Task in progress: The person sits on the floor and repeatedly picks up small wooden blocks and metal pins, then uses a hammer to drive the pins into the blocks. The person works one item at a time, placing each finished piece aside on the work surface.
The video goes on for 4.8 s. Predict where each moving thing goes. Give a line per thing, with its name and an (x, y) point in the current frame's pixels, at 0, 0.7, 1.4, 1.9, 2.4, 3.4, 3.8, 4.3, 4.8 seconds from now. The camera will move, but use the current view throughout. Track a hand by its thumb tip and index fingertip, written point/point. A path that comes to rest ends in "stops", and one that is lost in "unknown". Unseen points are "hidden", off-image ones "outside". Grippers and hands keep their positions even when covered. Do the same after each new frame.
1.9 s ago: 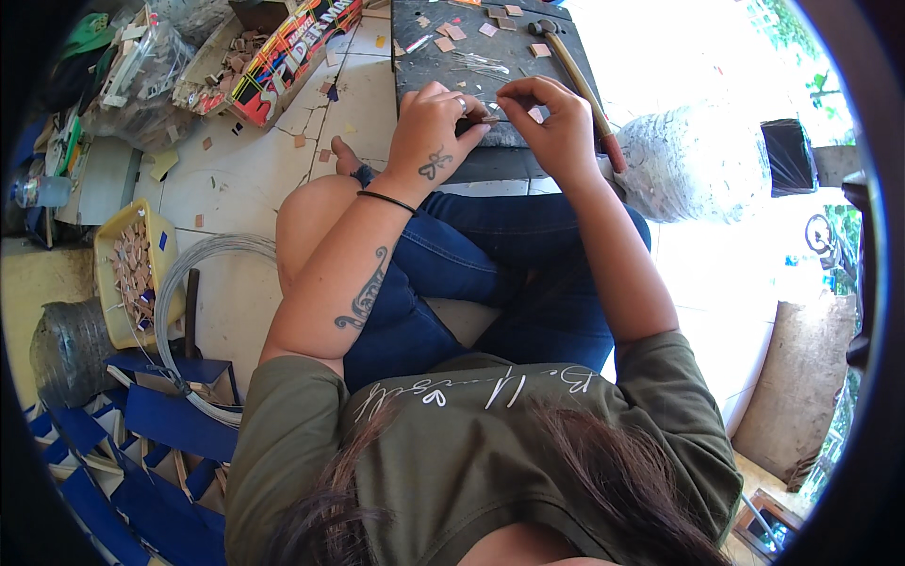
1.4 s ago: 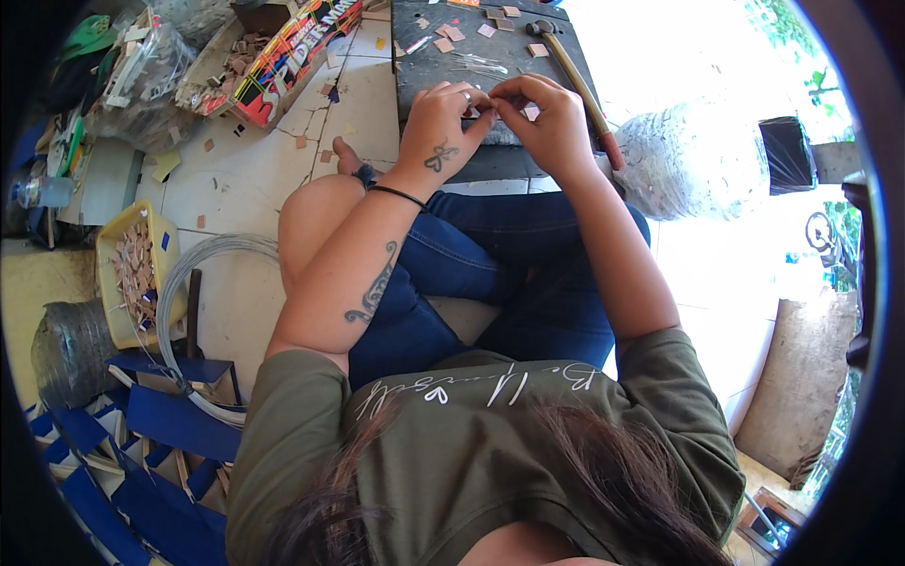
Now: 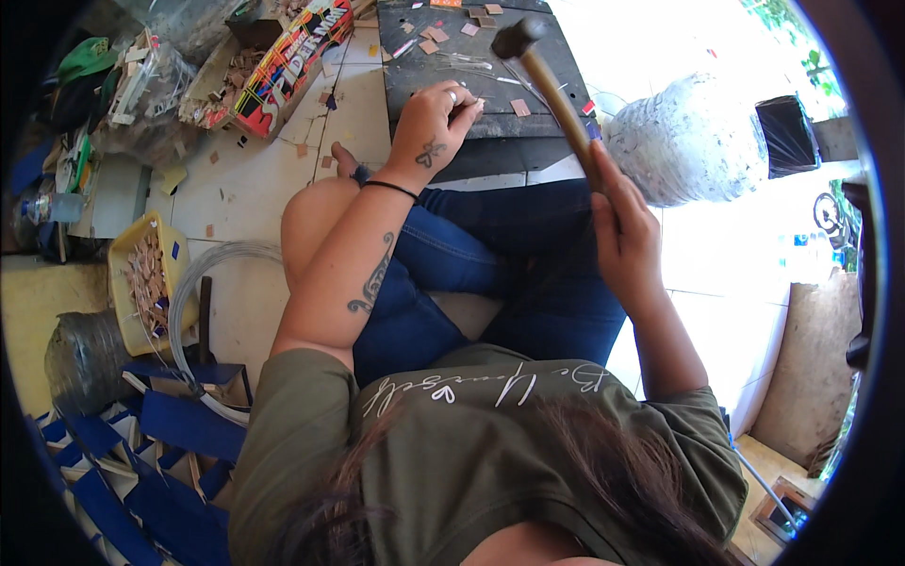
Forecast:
wooden-handled hammer: (560, 110) (582, 75) (555, 52) stops
small wooden block: (521, 44) (521, 44) (521, 44) (521, 44) (493, 101) (480, 103) (485, 117) (486, 117) (488, 110)
thin metal pin: hidden hidden hidden (556, 68) (545, 95) (512, 97) (499, 112) (492, 103) (492, 101)
left hand: (481, 107)/(472, 109) (467, 104)/(460, 105) (108, 246)/(85, 242) (506, 49)/(493, 31) (497, 106)/(496, 93) (486, 112)/(484, 100) (489, 123)/(483, 113) (489, 125)/(479, 112) (497, 113)/(489, 113)
right hand: (594, 194)/(588, 141) (597, 123)/(601, 91) (527, 84)/(536, 78) (557, 74)/(557, 74) (551, 93)/(546, 91) (517, 98)/(516, 91) (505, 103)/(502, 88) (501, 103)/(498, 92) (503, 104)/(501, 79)

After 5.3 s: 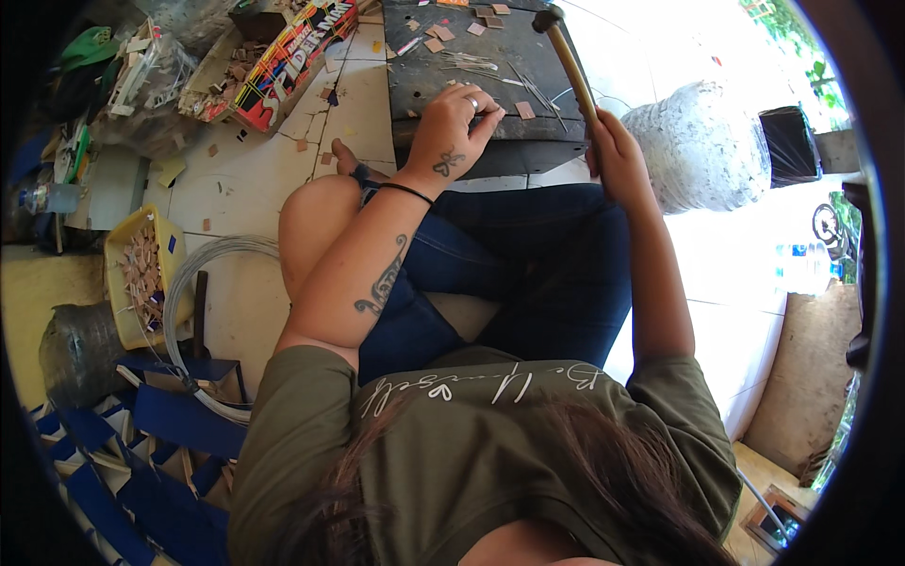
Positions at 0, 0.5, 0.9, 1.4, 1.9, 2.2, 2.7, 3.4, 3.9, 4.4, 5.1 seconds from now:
wooden-handled hammer: (583, 89) (568, 151) (568, 156) (567, 155) (568, 72) (548, 40) stops
small wooden block: (501, 9) (501, 9) (501, 9) (501, 9) (501, 9) (501, 9) (501, 9) (488, 6) (462, 100) stops
left hand: (499, 113)/(492, 116) (498, 115)/(489, 116) (498, 114)/(490, 117) (498, 115)/(489, 118) (368, 108)/(360, 107) (124, 261)/(120, 261) (261, 90)/(247, 65) (484, 13)/(479, 3) (457, 111)/(453, 100) (455, 114)/(451, 96) (455, 97)/(455, 91)
right hand: (592, 124)/(580, 114) (599, 222)/(596, 167) (597, 215)/(595, 164) (593, 211)/(590, 162) (581, 106)/(584, 83) (542, 94)/(542, 81) (523, 75)/(531, 70) (521, 86)/(529, 78) (505, 65)/(502, 61) (508, 64)/(509, 62) (520, 78)/(517, 76)

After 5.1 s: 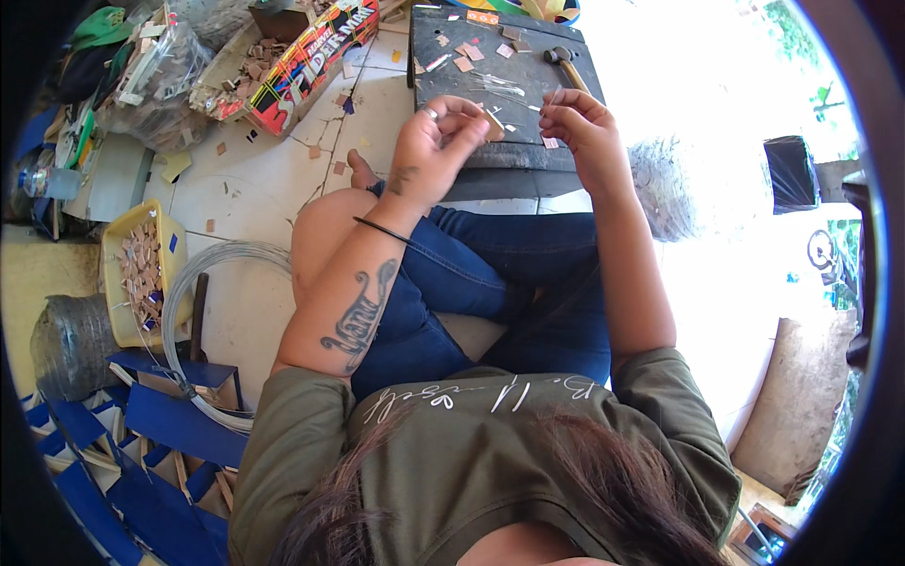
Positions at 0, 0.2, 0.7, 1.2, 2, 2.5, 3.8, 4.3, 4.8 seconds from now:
wooden-handled hammer: (578, 81) (578, 81) (578, 81) (578, 81) (578, 81) (578, 81) (598, 164) (591, 190) (589, 186)
small wooden block: (492, 125) (501, 147) (504, 149) (501, 148) (503, 148) (503, 147) (504, 136) stops
thin metal pin: (536, 109) (526, 142) (512, 143) (508, 141) (510, 143) (510, 142) (508, 130) hidden hidden
left hand: (486, 123)/(485, 116) (506, 153)/(498, 145) (502, 155)/(495, 148) (500, 158)/(492, 149) (500, 155)/(491, 149) (498, 154)/(491, 148) (506, 142)/(501, 143) stops
right hand: (548, 107)/(545, 104) (540, 126)/(539, 122) (519, 141)/(523, 136) (514, 139)/(519, 134) (517, 138)/(521, 134) (516, 140)/(521, 135) (620, 229)/(618, 182) (620, 249)/(617, 199) (618, 245)/(616, 197)

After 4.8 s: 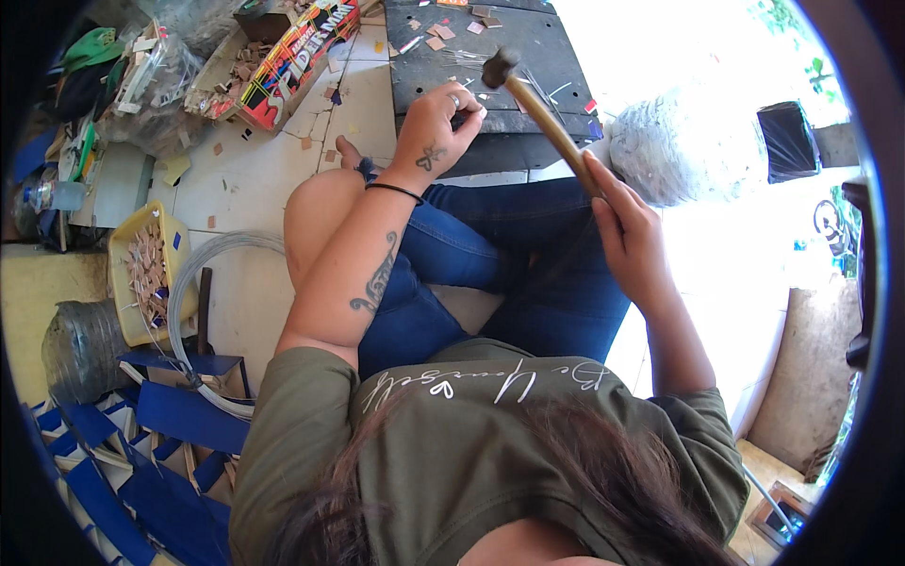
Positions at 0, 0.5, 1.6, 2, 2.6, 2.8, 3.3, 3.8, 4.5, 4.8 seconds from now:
wooden-handled hammer: (552, 130) (549, 127) (553, 44) (553, 44) (553, 44) (553, 44) (553, 44) (553, 44) (553, 44) (566, 75)
small wooden block: (492, 21) (492, 21) (492, 21) (498, 27) (506, 36) (490, 99) (486, 113) (488, 111) (486, 102) (487, 101)
thin metal pin: hidden hidden hidden hidden (548, 86) (531, 84) (496, 105) (493, 102) hidden hidden
left hand: (481, 112)/(475, 113) (481, 111)/(475, 110) (252, 99)/(239, 77) (495, 25)/(494, 15) (505, 50)/(509, 36) (486, 106)/(488, 92) (482, 121)/(478, 108) (484, 120)/(478, 110) (494, 107)/(487, 108) (493, 105)/(487, 107)
right hand: (599, 196)/(589, 146) (591, 188)/(584, 142) (540, 94)/(549, 91) (528, 92)/(536, 86) (557, 75)/(552, 72) (541, 91)/(537, 83) (500, 97)/(504, 92) (497, 98)/(504, 93) (569, 101)/(587, 87) (589, 100)/(594, 95)

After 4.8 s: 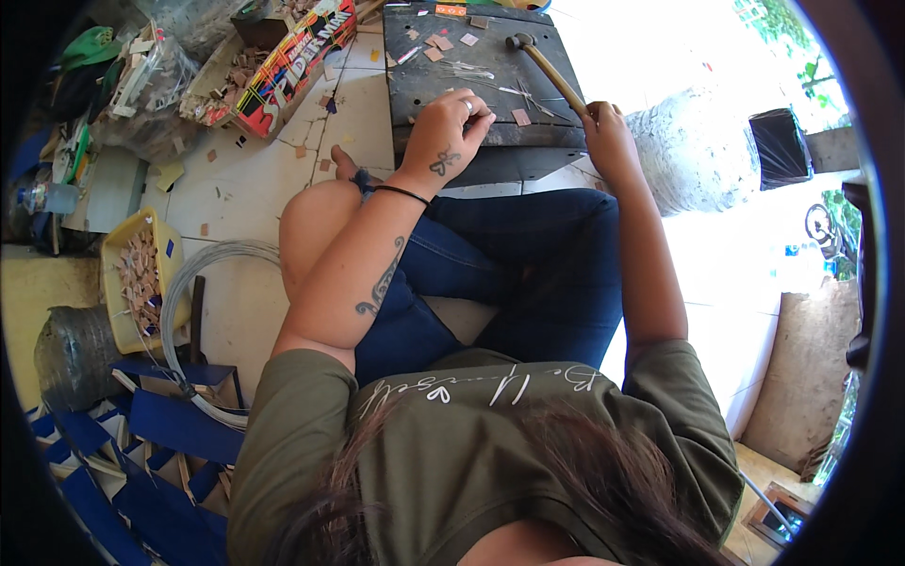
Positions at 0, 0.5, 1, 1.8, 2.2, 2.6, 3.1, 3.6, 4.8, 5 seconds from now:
wooden-handled hammer: (564, 89) (575, 128) (571, 128) (574, 112) (540, 53) stops
small wooden block: (479, 23) (479, 23) (479, 23) (479, 23) (479, 23) (479, 23) (474, 54) (468, 92) (474, 125) (474, 124)
thin metal pin: hidden hidden hidden hidden hidden hidden hidden (526, 79) (479, 114) (478, 116)
left hand: (490, 118)/(484, 119) (490, 119)/(481, 121) (487, 116)/(479, 116) (492, 114)/(483, 115) (165, 215)/(161, 216) (153, 196)/(146, 189) (477, 30)/(479, 16) (464, 103)/(460, 91) (472, 132)/(467, 121) (472, 131)/(466, 121)
right hand: (585, 113)/(590, 107) (601, 208)/(599, 163) (601, 207)/(599, 161) (598, 179)/(595, 140) (565, 105)/(576, 88) (523, 97)/(537, 90) (523, 100)/(533, 96) (525, 82)/(526, 80) (483, 113)/(491, 107) (483, 112)/(488, 106)

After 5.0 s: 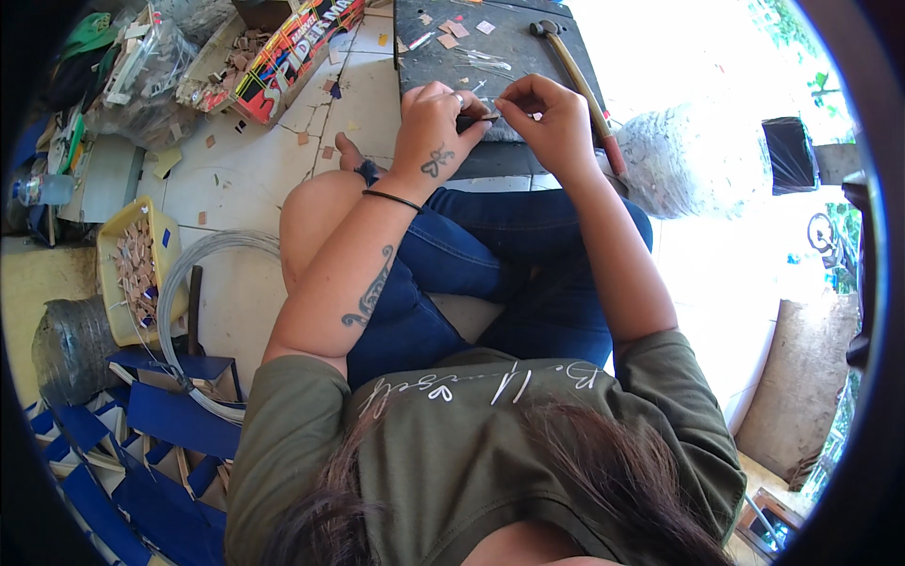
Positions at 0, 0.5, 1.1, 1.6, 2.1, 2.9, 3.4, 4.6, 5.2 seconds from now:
wooden-handled hammer: (581, 82) (581, 82) (582, 139) (576, 148) (576, 147) (567, 68) (556, 72) (578, 93) (578, 93)
small wooden block: (488, 117) (491, 107) (492, 107) (491, 106) (491, 107) (468, 106) (141, 246) hidden hidden
left hand: (486, 124)/(480, 113) (495, 113)/(488, 114) (493, 112)/(486, 112) (491, 113)/(483, 111) (494, 111)/(485, 114) (477, 106)/(470, 106) (132, 250)/(141, 238) (674, 260)/(678, 258) (667, 271)/(668, 270)
right hand: (499, 105)/(505, 99) (561, 90)/(584, 70) (606, 197)/(602, 151) (601, 215)/(603, 162) (602, 212)/(601, 158) (585, 116)/(586, 82) (586, 117)/(601, 85) (731, 276)/(739, 278) (671, 193)/(670, 172)

